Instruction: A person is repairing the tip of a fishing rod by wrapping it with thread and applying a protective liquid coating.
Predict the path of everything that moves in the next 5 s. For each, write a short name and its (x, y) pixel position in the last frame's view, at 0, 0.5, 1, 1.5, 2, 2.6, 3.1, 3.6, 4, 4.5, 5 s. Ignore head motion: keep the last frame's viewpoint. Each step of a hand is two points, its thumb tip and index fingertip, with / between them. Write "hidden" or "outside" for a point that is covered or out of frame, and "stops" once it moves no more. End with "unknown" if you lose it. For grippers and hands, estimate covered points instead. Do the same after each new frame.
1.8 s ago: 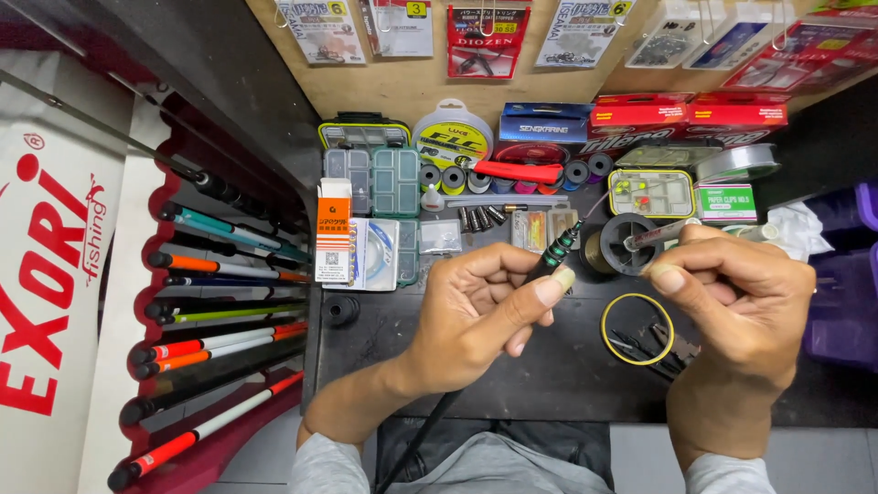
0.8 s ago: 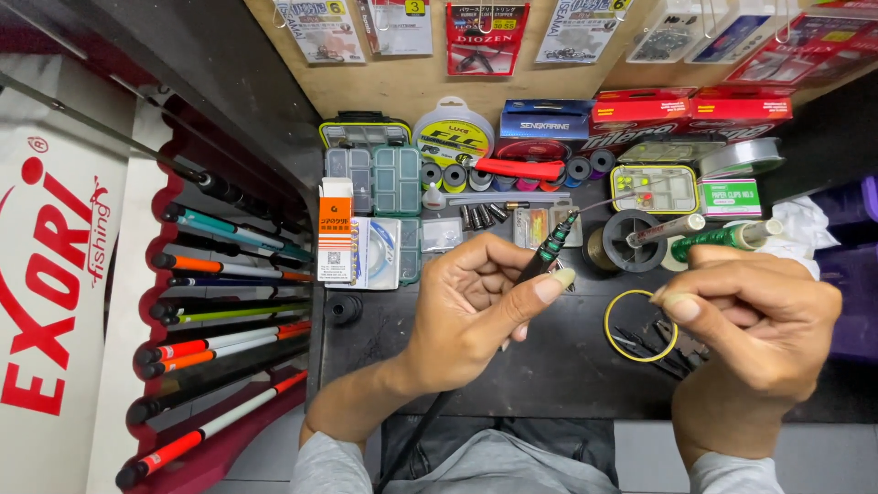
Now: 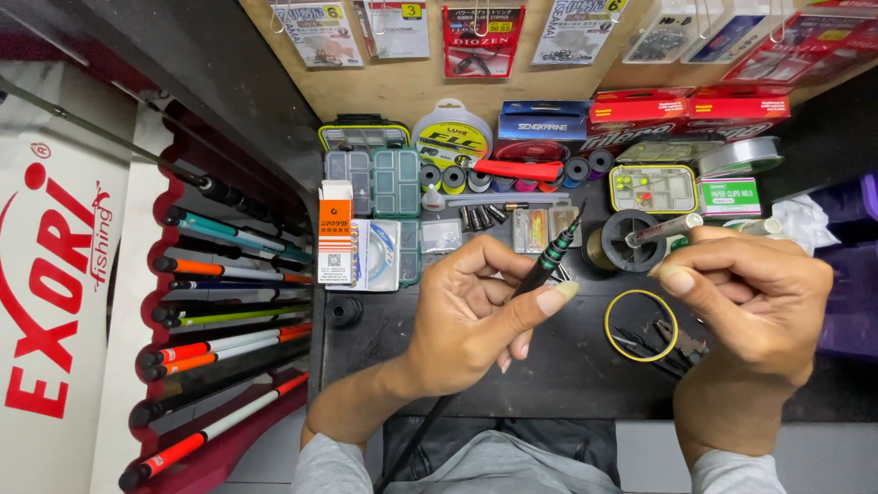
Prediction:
black fishing rod with green bands: (536, 276) (527, 266) (546, 275) (556, 286) (549, 282) (548, 280) (556, 283) (555, 287) (561, 287) (563, 285) (549, 279)
left hand: (558, 301)/(528, 287) (553, 294)/(520, 273) (546, 296)/(560, 291) (562, 306)/(556, 294) (568, 305)/(536, 288) (565, 301)/(536, 288) (570, 310)/(548, 289) (571, 310)/(547, 287) (570, 314)/(567, 283) (571, 306)/(563, 289) (571, 303)/(542, 278)
right hand: (663, 270)/(665, 272) (680, 317)/(676, 304) (665, 276)/(666, 280) (656, 277)/(656, 278) (652, 278)/(655, 279) (655, 282)/(658, 281) (653, 278)/(656, 277) (650, 279)/(654, 278) (647, 282)/(651, 281) (645, 286)/(649, 281) (659, 319)/(657, 309)

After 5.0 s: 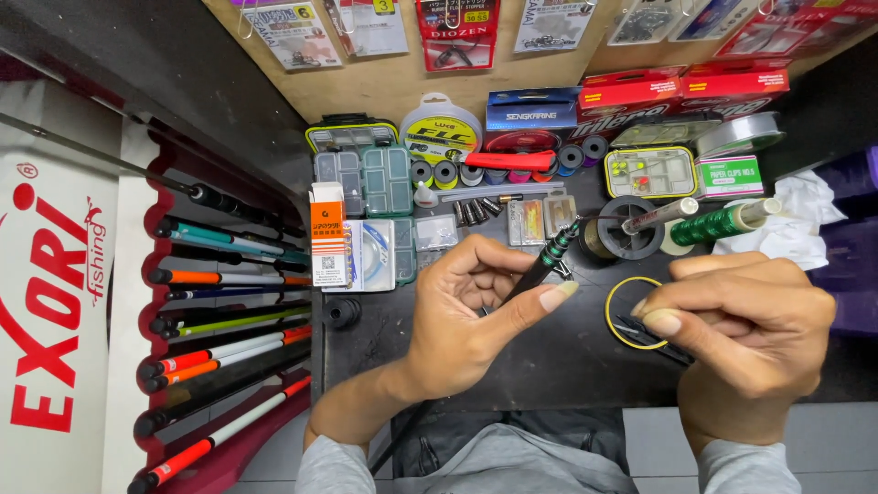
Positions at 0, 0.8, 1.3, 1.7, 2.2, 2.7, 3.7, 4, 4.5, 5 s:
black fishing rod with green bands: (535, 274) (557, 285) (562, 286) (564, 288) (575, 302) (587, 299) (560, 280) (560, 279) (560, 279) (547, 281)
left hand: (558, 298)/(528, 273) (571, 310)/(560, 263) (564, 310)/(565, 281) (566, 309)/(572, 263) (579, 325)/(576, 282) (590, 312)/(592, 285) (560, 301)/(569, 257) (562, 299)/(570, 254) (556, 297)/(568, 252) (572, 305)/(543, 273)
right hand: (647, 311)/(647, 300) (639, 283)/(646, 284) (633, 282)/(640, 283) (633, 280)/(636, 277) (654, 249)/(641, 270) (686, 273)/(664, 285) (631, 300)/(626, 299) (640, 296)/(633, 295) (633, 296)/(626, 292) (641, 300)/(635, 293)

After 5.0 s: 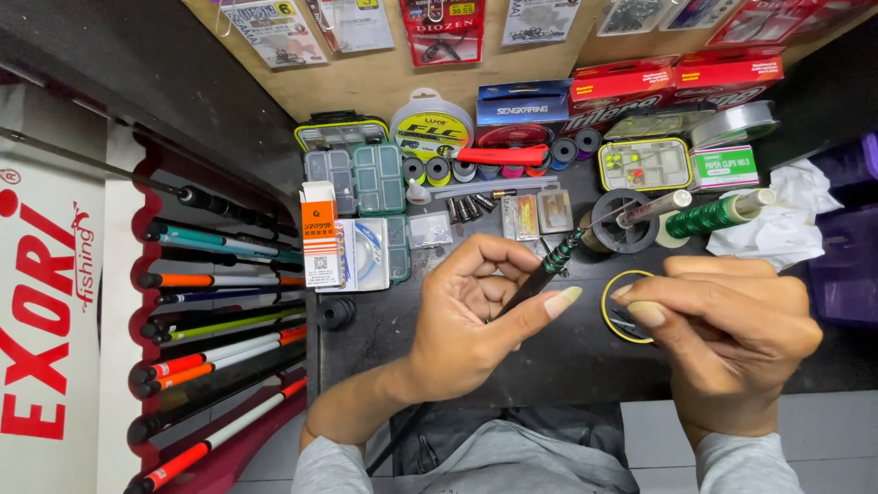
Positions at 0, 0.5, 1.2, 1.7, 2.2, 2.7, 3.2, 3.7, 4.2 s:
left hand: (563, 304)/(534, 272) (558, 303)/(531, 278) (550, 310)/(532, 287) (543, 302)/(531, 277) (541, 304)/(531, 279) (548, 307)/(539, 270) (548, 309)/(534, 283) (545, 310)/(544, 286) (547, 307)/(536, 279)
right hand: (631, 298)/(626, 291) (624, 300)/(617, 297) (618, 286)/(619, 284) (624, 301)/(622, 301) (615, 286)/(619, 285) (622, 287)/(622, 290) (622, 280)/(623, 287) (616, 286)/(617, 287) (624, 284)/(623, 290)

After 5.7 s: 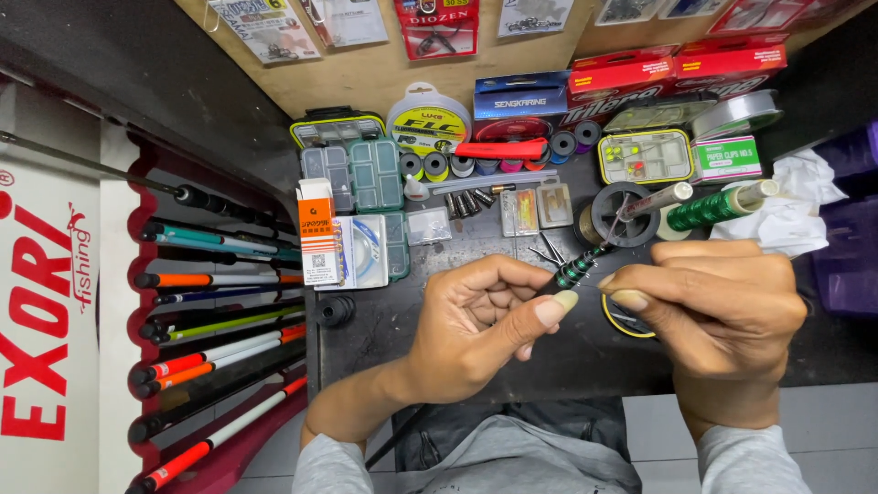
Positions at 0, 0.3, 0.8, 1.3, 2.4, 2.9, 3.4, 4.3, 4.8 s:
black fishing rod with green bands: (553, 287) (550, 287) (538, 283) (540, 273) (534, 283) (532, 279) (532, 284) (533, 290) (538, 289)
thin wrapping thread: (591, 285) (582, 285) (572, 287) (577, 279) (567, 290) (560, 297) (567, 289) (573, 288) (576, 287)
left hand: (556, 311)/(552, 290) (540, 291)/(559, 297) (542, 282)/(552, 303) (544, 271)/(546, 287) (536, 266)/(554, 300) (535, 264)/(532, 308) (529, 264)/(554, 305) (557, 315)/(528, 294) (556, 313)/(533, 298)
right hand: (612, 280)/(611, 282) (602, 282)/(603, 284) (596, 288)/(593, 289) (597, 291)/(596, 285) (576, 306)/(581, 294) (569, 329)/(568, 314) (581, 305)/(587, 298) (585, 290)/(595, 281) (587, 288)/(601, 279)

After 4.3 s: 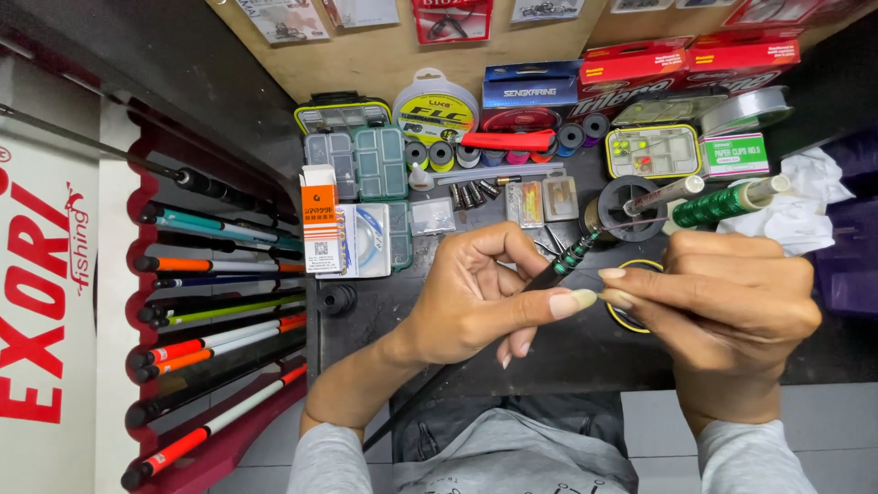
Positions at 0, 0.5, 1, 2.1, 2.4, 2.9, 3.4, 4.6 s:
black fishing rod with green bands: (546, 279) (551, 278) (552, 278) (558, 280) (558, 281) (559, 279) (542, 286) (515, 264)
left hand: (571, 305)/(540, 283) (570, 302)/(545, 287) (567, 301)/(551, 294) (577, 309)/(561, 279) (570, 305)/(567, 284) (564, 301)/(574, 280) (574, 307)/(567, 270) (555, 266)/(552, 263)
right hand: (599, 280)/(610, 270) (602, 277)/(617, 268) (600, 276)/(613, 264) (603, 277)/(613, 263) (602, 278)/(611, 264) (600, 276)/(609, 262) (590, 273)/(587, 261) (613, 274)/(584, 232)

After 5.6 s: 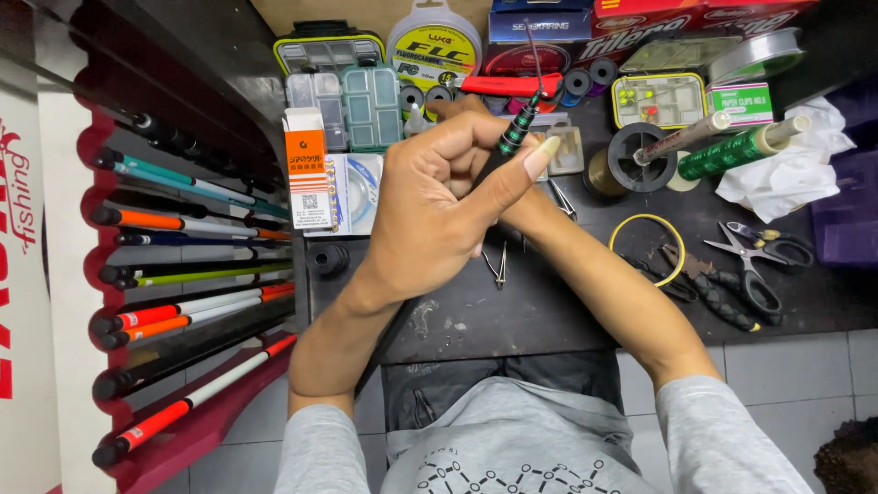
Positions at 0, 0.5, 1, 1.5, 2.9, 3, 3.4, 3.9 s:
small white glue bottle: (417, 125) (420, 112) (521, 212) (534, 214) (577, 252) (578, 252) (571, 260) hidden
right hand: (473, 149)/(471, 113) (493, 152)/(491, 113) (532, 176)/(524, 165) (549, 188)/(518, 210) (598, 234)/(558, 223) (588, 237)/(560, 226) (576, 232)/(558, 225) (511, 201)/(516, 196)

